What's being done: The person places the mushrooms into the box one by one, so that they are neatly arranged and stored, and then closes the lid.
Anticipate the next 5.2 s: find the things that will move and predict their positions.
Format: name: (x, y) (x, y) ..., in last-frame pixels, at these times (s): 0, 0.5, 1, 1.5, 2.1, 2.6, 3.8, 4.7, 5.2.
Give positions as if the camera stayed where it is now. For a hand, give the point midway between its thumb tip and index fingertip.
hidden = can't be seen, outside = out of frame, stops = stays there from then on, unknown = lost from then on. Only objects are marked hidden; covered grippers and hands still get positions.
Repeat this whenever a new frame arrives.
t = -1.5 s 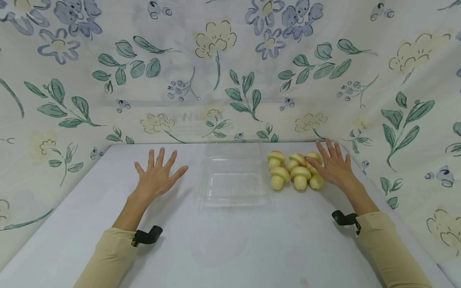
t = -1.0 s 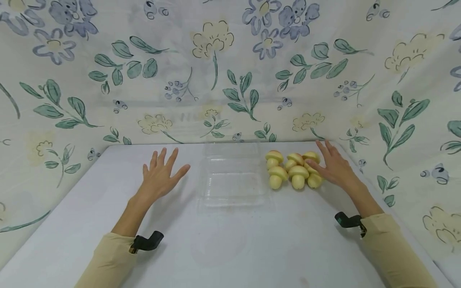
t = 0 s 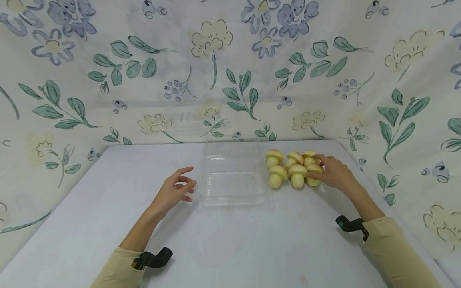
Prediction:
yellow toy mushroom: (314, 175) (313, 175) (313, 175) (314, 175) (313, 174) (313, 172) (312, 165) (291, 159) (275, 156)
right hand: (297, 166) (296, 171) (297, 173) (297, 173) (297, 171) (297, 169) (296, 164) (275, 158) (259, 154)

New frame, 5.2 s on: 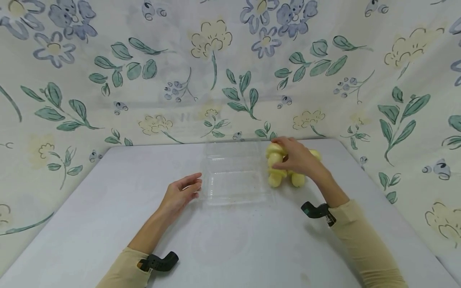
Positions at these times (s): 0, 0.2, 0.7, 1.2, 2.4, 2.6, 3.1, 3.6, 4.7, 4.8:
yellow toy mushroom: (275, 155) (270, 154) (261, 155) (253, 158) (229, 165) (226, 166) (221, 166) (216, 168) (214, 171) (214, 171)
right hand: (260, 153) (255, 153) (245, 155) (237, 158) (213, 166) (211, 166) (206, 166) (202, 169) stops

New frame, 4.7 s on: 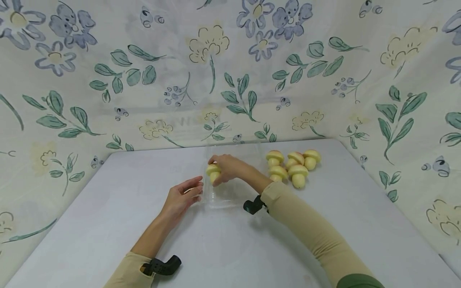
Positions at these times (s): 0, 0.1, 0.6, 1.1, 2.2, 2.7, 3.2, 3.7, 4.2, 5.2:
right hand: (200, 174) (200, 174) (201, 173) (202, 173) (206, 173) (217, 166) (238, 161) (256, 153) (267, 152) (282, 148)

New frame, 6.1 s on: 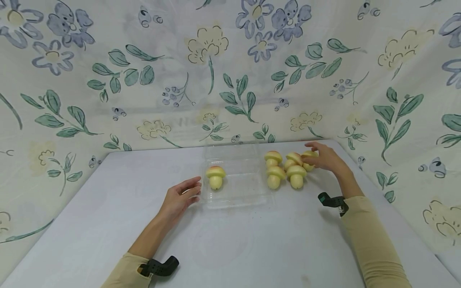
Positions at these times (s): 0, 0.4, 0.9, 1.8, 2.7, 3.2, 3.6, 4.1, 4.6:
yellow toy mushroom: (309, 161) (310, 161) (313, 162) (312, 162) (311, 161) (311, 156) (310, 152) (306, 147) (297, 147)
right hand: (291, 152) (294, 155) (296, 158) (296, 159) (295, 158) (295, 154) (294, 150) (290, 146) (280, 146)

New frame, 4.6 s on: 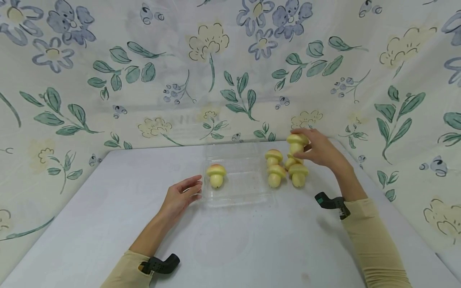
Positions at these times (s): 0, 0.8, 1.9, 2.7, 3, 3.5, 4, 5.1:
yellow toy mushroom: (297, 144) (284, 150) (270, 159) (255, 161) (247, 162) (239, 164) (236, 167) (234, 173)
right hand: (281, 144) (268, 149) (254, 159) (240, 161) (232, 162) (224, 164) (220, 167) (219, 171)

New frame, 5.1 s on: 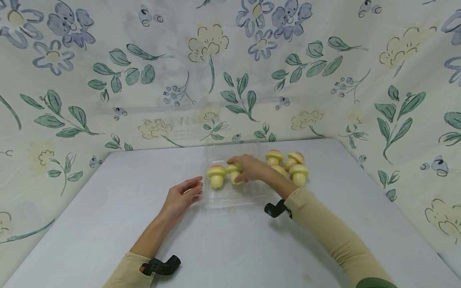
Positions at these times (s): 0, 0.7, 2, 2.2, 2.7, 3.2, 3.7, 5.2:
right hand: (220, 172) (223, 169) (225, 170) (227, 169) (233, 168) (244, 167) (254, 167) (278, 161)

